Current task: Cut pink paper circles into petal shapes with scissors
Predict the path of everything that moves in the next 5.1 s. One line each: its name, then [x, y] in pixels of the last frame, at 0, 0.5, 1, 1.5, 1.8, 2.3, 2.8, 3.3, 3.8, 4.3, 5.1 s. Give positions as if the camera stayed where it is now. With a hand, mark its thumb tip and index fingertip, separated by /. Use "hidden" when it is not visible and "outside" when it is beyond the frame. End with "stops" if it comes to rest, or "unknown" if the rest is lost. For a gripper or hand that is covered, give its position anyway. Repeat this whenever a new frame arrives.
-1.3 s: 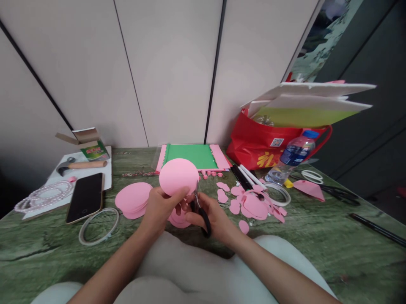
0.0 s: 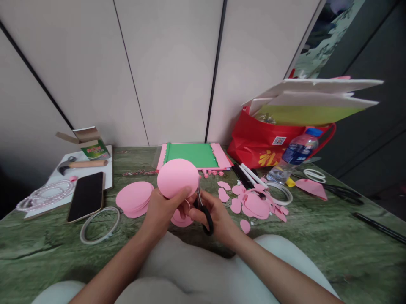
pink paper circle: [178, 178] [177, 179] [179, 180] [179, 178] [178, 176] [180, 175] [184, 176] [184, 174] [182, 176] [186, 177] [186, 174]
right hand: [188, 216]/[191, 206] [188, 211]/[191, 206] [188, 215]/[192, 205] [188, 214]/[193, 206] [188, 212]/[194, 207] [188, 215]/[194, 208] [189, 214]/[196, 203] [189, 208]/[196, 206] [188, 214]/[195, 209] [190, 213]/[197, 203] [190, 209]/[197, 204]

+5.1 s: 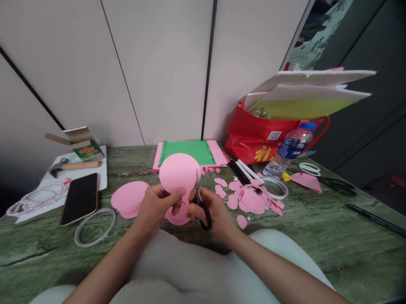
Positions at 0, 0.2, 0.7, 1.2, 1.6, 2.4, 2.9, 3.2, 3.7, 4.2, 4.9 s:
left hand: [185, 191]/[179, 204] [185, 190]/[180, 203] [185, 188]/[182, 202] [187, 192]/[182, 205] [186, 190]/[180, 202] [185, 188]/[181, 199] [186, 190]/[181, 200] [184, 189]/[180, 199] [182, 185]/[178, 193] [185, 186]/[176, 200] [185, 189]/[174, 203]

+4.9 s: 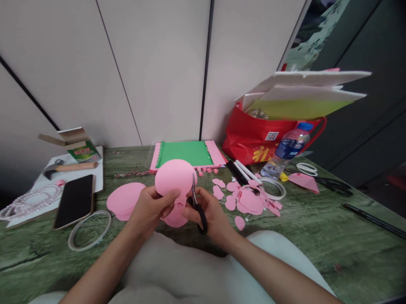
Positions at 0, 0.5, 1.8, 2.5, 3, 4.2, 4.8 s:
right hand: [179, 215]/[189, 199] [179, 214]/[188, 201] [178, 216]/[187, 202] [176, 217]/[186, 208] [177, 220]/[187, 202] [177, 219]/[187, 197] [176, 218]/[187, 202]

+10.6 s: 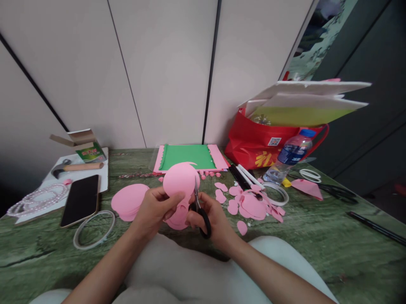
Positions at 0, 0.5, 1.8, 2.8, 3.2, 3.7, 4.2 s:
left hand: [186, 195]/[175, 207] [184, 188]/[179, 199] [186, 196]/[176, 207] [186, 193]/[179, 206] [188, 197]/[178, 208] [186, 196]/[177, 205] [185, 191]/[176, 203]

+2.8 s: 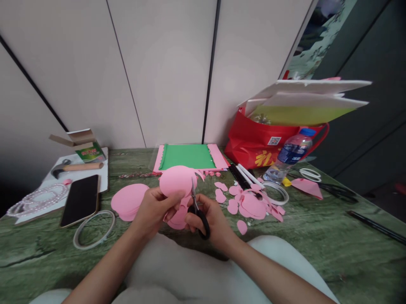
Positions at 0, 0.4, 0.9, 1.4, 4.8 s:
pink paper circle: [177, 182] [179, 184] [179, 183] [176, 181] [194, 176]
black-handled scissors: [197, 209] [198, 208] [198, 207] [197, 209] [206, 198]
right hand: [180, 219]/[189, 208] [182, 220]/[190, 203] [182, 217]/[191, 205] [180, 220]/[189, 208] [192, 197]/[196, 202]

